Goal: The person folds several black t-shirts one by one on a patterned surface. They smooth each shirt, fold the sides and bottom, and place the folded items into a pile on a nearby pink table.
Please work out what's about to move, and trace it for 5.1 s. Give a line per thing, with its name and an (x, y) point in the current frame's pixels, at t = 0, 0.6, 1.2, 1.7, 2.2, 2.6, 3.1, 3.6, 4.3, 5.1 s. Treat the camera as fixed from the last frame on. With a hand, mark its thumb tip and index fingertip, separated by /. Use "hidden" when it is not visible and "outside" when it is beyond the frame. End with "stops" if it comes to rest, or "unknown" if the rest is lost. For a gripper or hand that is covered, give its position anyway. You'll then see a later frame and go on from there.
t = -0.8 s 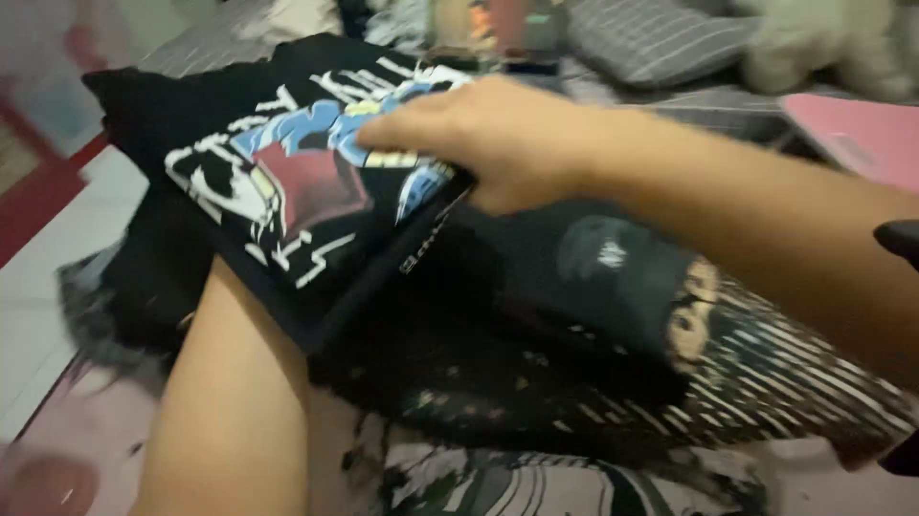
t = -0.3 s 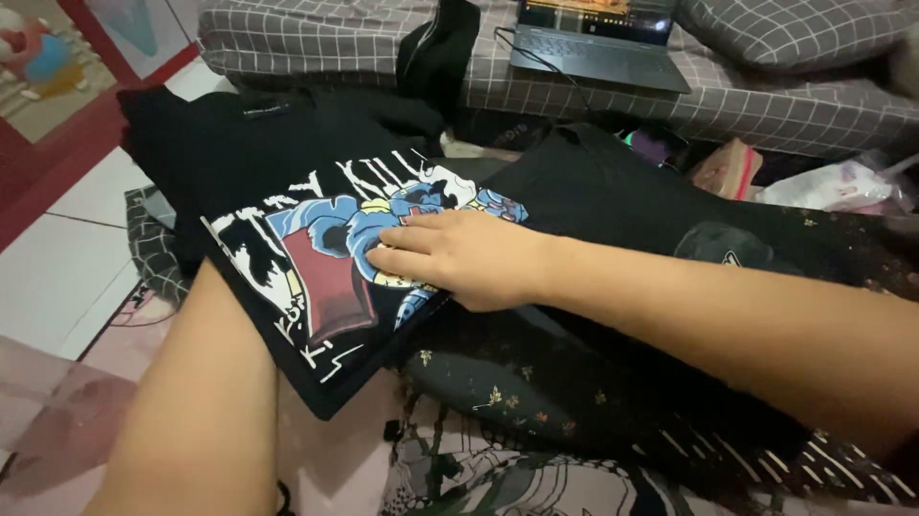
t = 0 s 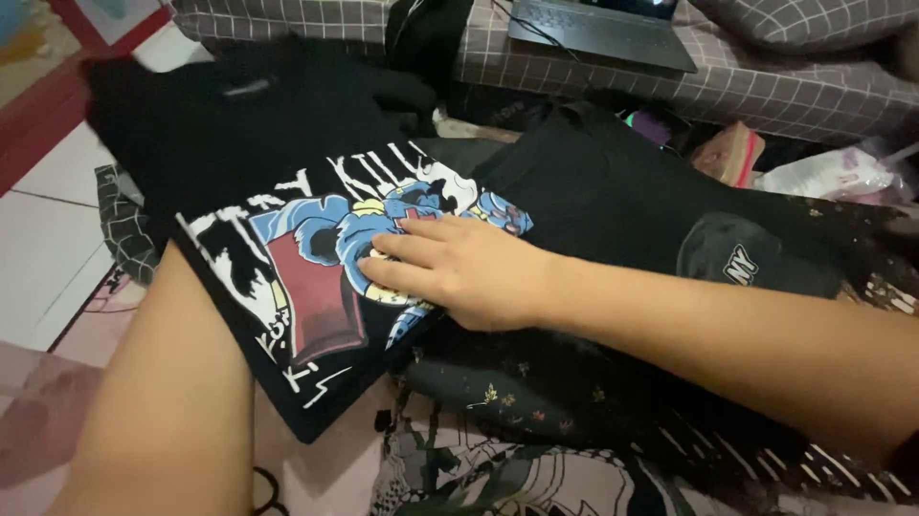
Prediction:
black t-shirt with blue cartoon bear print: (309, 222) (327, 240) (323, 238) (323, 238) (303, 225) stops
left hand: (107, 126)/(173, 127) (199, 102)/(150, 79) (374, 196)/(337, 152) (376, 201)/(339, 157) (366, 208)/(332, 166) (412, 232)/(369, 185) (406, 231)/(369, 192) (404, 235)/(365, 195) (405, 240)/(373, 205) (358, 276)/(252, 147)
right hand: (430, 283)/(366, 266) (393, 171)/(400, 116) (346, 122)/(375, 126) (339, 99)/(331, 55) (424, 88)/(421, 41) (648, 234)/(641, 175) (638, 261)/(659, 176) (639, 263)/(654, 192) (643, 268)/(640, 201) (707, 269)/(722, 148)

